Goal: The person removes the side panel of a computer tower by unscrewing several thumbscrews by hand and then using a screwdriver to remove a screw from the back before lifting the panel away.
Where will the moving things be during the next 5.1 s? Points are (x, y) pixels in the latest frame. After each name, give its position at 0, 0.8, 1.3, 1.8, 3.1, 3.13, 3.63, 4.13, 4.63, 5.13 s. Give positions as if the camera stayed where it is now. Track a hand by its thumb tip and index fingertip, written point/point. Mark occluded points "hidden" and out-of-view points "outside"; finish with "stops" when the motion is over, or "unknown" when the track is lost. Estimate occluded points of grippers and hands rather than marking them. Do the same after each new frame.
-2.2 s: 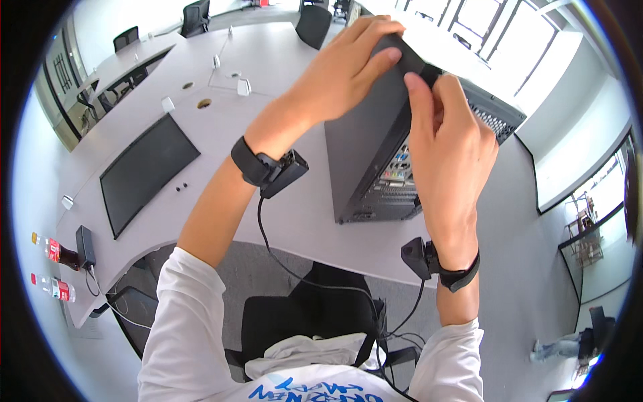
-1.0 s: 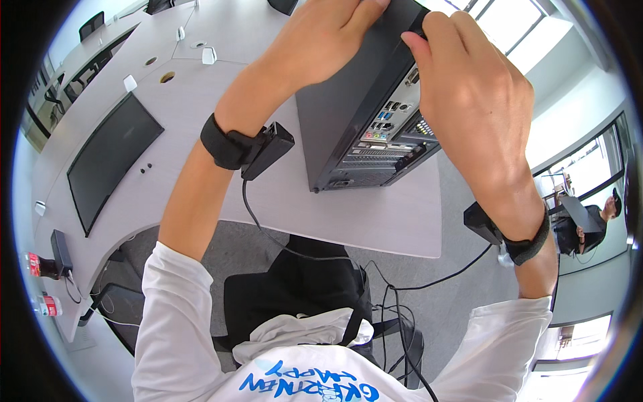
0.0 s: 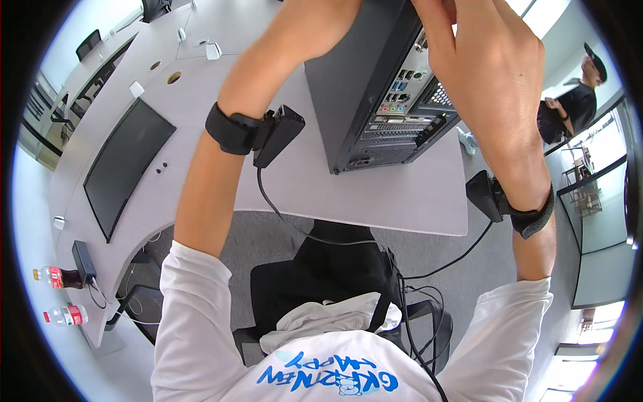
black thumbscrew: hidden hidden hidden hidden (365, 164) (352, 172) (309, 222) (243, 204) (194, 189) (160, 178)
left hand: outside outside outside outside (348, 162)/(338, 157) (345, 177)/(334, 174) (308, 216)/(300, 222) (164, 186)/(162, 191) (155, 180)/(151, 177) (277, 185)/(262, 184)
right hand: outside outside/(444, 4) (412, 6)/(431, 2) (436, 10)/(436, 10) (372, 165)/(377, 156) (361, 174)/(367, 166) (314, 221)/(317, 216) (320, 216)/(318, 212) (322, 219)/(319, 218) (322, 223)/(319, 220)

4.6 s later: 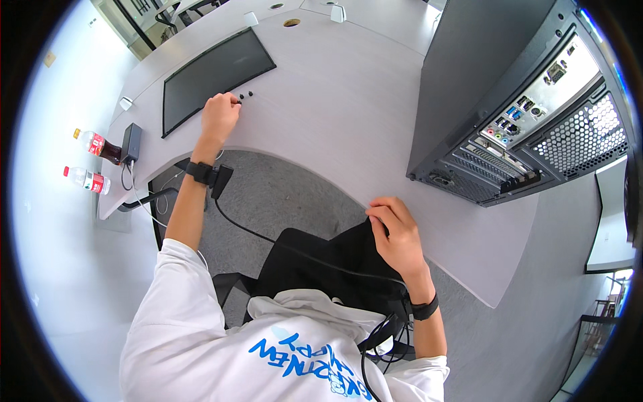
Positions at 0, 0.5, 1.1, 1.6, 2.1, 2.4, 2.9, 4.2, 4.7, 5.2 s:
black thumbscrew: (268, 126) (240, 103) stops
left hand: (236, 105)/(233, 101) (350, 161)/(337, 153) (412, 174)/(401, 185) (412, 173)/(401, 185) (412, 173)/(399, 180) (412, 173)/(400, 177) (410, 168)/(401, 179) stops
right hand: (376, 217)/(374, 215) (374, 220)/(373, 217) (420, 217)/(417, 213) (418, 218)/(414, 213) (418, 217)/(412, 214) (419, 218)/(413, 214) (419, 218)/(414, 213) (418, 222)/(413, 219) stops

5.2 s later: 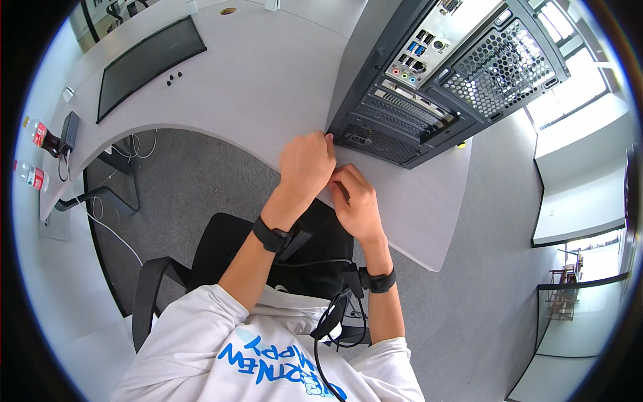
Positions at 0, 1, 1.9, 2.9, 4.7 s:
left hand: (330, 136)/(317, 151) (329, 136)/(318, 152) (314, 138)/(306, 150) (186, 79)/(182, 75) outside
right hand: (337, 185)/(332, 182) (336, 185)/(330, 182) (336, 183)/(332, 180) (336, 184)/(332, 180) (503, 223)/(491, 213)

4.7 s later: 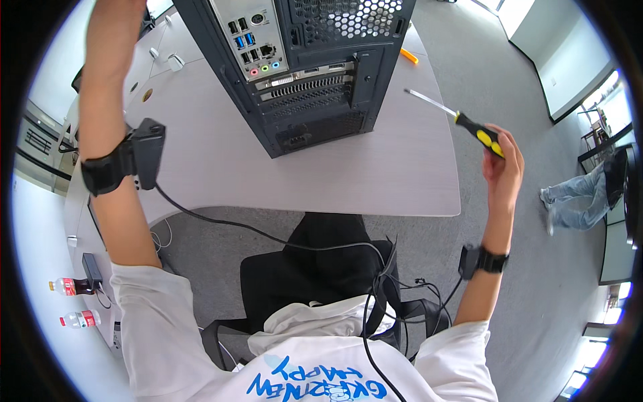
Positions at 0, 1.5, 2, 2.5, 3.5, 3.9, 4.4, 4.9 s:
black and yellow screwdriver: (465, 122) (424, 163) (413, 167) (413, 165) (414, 166) (420, 162) (425, 165) (422, 159)
small black screw: (369, 76) (375, 82) (381, 83) (364, 78) (374, 79) (373, 79) (363, 78) (353, 81)
right hand: (504, 134)/(486, 130) (429, 218)/(453, 180) (413, 230)/(419, 192) (399, 238)/(447, 204) (408, 227)/(458, 194) (401, 235)/(450, 200) (423, 231)/(459, 202) (428, 247)/(465, 196)

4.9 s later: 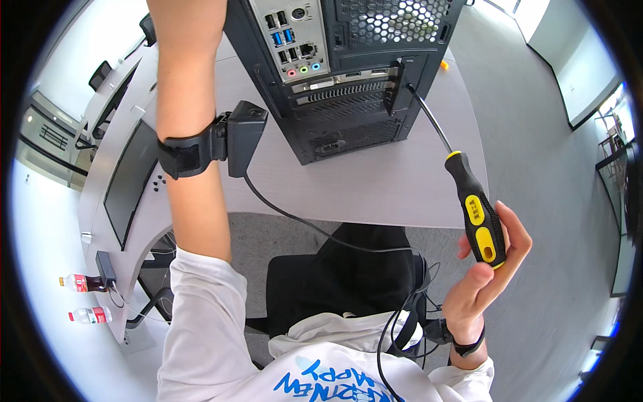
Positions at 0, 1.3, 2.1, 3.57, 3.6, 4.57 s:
small black screw: (409, 86) (417, 90) (422, 90) (414, 87) stops
right hand: (468, 264)/(501, 209) (446, 248)/(502, 210) (462, 278)/(519, 219) (461, 240)/(462, 224) (460, 241)/(455, 227) (456, 243)/(486, 215)

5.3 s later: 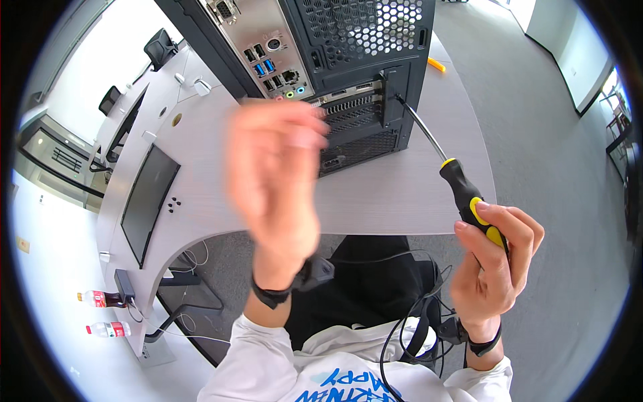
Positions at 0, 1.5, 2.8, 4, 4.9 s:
black and yellow screwdriver: (456, 176) (520, 175) (462, 157) (437, 144) (440, 149)
small black screw: (398, 96) hidden hidden (255, 162) hidden
black metal slot cover bracket: (392, 98) (391, 86) hidden hidden (476, 177)
left hand: (303, 123)/(302, 104) (397, 103)/(403, 105) (255, 192)/(253, 204) (262, 180)/(256, 186) (438, 198)/(445, 170)
right hand: (466, 236)/(455, 230) (533, 230)/(532, 228) (466, 181)/(481, 163) (446, 162)/(452, 145) (505, 196)/(503, 192)

